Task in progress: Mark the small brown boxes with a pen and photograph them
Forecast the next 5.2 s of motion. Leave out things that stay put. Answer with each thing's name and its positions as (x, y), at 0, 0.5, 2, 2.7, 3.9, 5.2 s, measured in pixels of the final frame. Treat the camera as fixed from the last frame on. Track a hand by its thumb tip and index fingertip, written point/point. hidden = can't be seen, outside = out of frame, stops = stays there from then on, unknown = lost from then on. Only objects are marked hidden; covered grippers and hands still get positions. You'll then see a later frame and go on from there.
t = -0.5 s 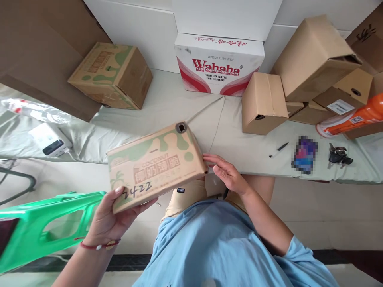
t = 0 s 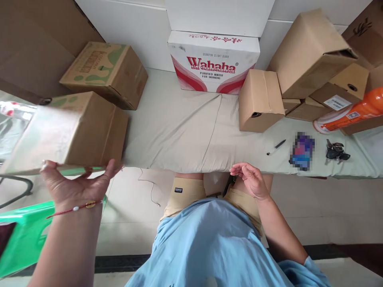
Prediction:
green-printed coconut carton marked 2422: (72, 134) (81, 124) stops
small brown box with black corner mark: (261, 100) (261, 100) (212, 143) (227, 140) (231, 151) (232, 148)
left hand: (62, 154)/(89, 160) (148, 163)/(144, 165) (177, 146)/(183, 143) (190, 168)/(195, 149) (182, 165)/(193, 157) (167, 164)/(188, 166)
right hand: (243, 166)/(233, 168) (253, 153)/(249, 155) (258, 160)/(252, 156) (257, 164)/(253, 155) (263, 164)/(260, 153) (271, 167)/(267, 161)

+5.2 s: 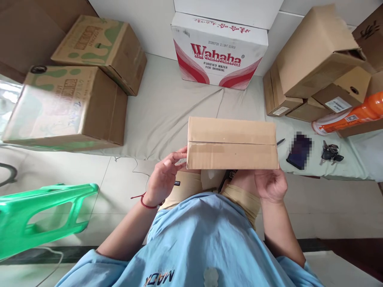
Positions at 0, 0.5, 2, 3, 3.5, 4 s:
small brown box with black corner mark: (232, 143) (228, 161) (237, 127) (236, 125) (233, 129) (233, 130)
black and clear pen: (281, 141) (281, 141) hidden (357, 69) (262, 86) (247, 89)
left hand: (167, 156)/(188, 159) (183, 162)/(187, 155) (232, 157)/(242, 136) (210, 133)/(223, 124) (212, 134)/(220, 129) (211, 134)/(220, 128)
right hand: (271, 164)/(268, 158) (268, 168)/(263, 160) (270, 142)/(263, 140) (320, 54)/(313, 77) (227, 80)/(230, 99) (221, 97)/(223, 105)

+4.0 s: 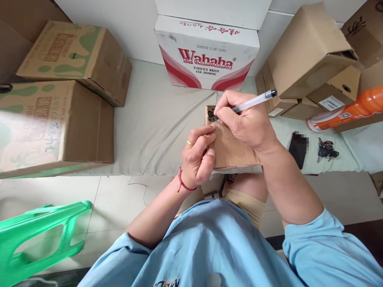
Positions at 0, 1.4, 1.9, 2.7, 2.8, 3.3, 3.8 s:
black and clear pen: (247, 104) (248, 101) (250, 101) (253, 103) (253, 103) (247, 111) (268, 144)
left hand: (209, 150)/(218, 141) (209, 150)/(219, 143) (209, 149)/(220, 142) (209, 150)/(220, 142) (209, 150)/(220, 142) (209, 150)/(219, 141) (217, 157)/(218, 141)
right hand: (217, 110)/(220, 118) (223, 100)/(225, 109) (222, 95)/(228, 109) (223, 97)/(234, 111) (222, 97)/(234, 112) (217, 106)/(225, 115) (266, 141)/(262, 136)

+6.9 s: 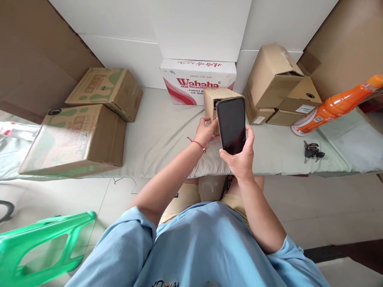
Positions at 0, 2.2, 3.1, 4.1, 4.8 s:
black smartphone: (232, 125) (272, 149) (267, 151) stops
small brown box with black corner mark: (215, 104) (214, 113) (193, 113) (188, 112) (145, 111)
left hand: (221, 119)/(212, 119) (195, 126)/(197, 129) (183, 135)/(182, 137) (197, 135)/(169, 115) (137, 126)/(144, 128)
right hand: (221, 150)/(242, 125) (263, 161)/(281, 153) (227, 118)/(222, 125) (203, 148)/(201, 146) (206, 147)/(202, 147)

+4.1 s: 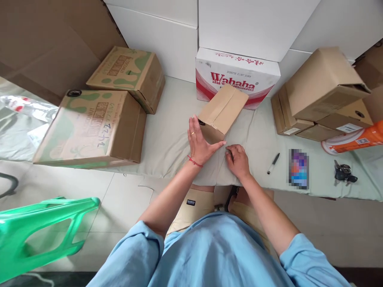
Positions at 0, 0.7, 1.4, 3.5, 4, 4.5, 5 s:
small brown box with black corner mark: (222, 113) (172, 105) (172, 90) stops
plain brown taped box: (324, 82) (324, 82) (324, 82) (326, 86) (235, 162) (233, 161) (236, 163)
left hand: (229, 141)/(200, 114) (164, 122)/(168, 124) (152, 156)/(150, 163) (185, 159)/(186, 161) (177, 155)/(178, 156) (201, 177)/(206, 176) (204, 171)/(206, 168)
right hand: (227, 153)/(224, 150) (230, 153)/(225, 152) (230, 153)/(225, 153) (333, 99)/(364, 90) (262, 155)/(257, 148) (264, 164)/(257, 164) (267, 165)/(259, 165)

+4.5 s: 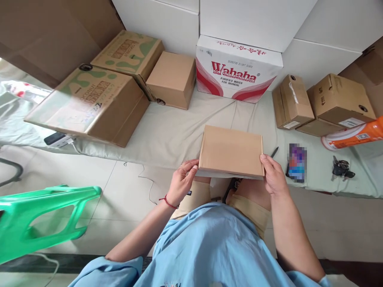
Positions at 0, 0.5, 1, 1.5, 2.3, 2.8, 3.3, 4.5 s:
plain brown taped box: (231, 151) (233, 154) (224, 148) (222, 150) (244, 161) (235, 161) (232, 157) (238, 158)
left hand: (199, 166)/(203, 166) (201, 159)/(204, 158) (189, 145)/(195, 149) (182, 149)/(191, 149) (203, 186)/(203, 159) (189, 162)/(197, 148) (198, 178)/(197, 159) (232, 196)/(232, 174)
right hand: (261, 155)/(255, 156) (264, 156)/(256, 157) (253, 181)/(258, 155) (255, 198)/(256, 178) (296, 170)/(267, 163) (265, 177)/(257, 168) (255, 184)/(260, 166) (265, 176)/(261, 169)

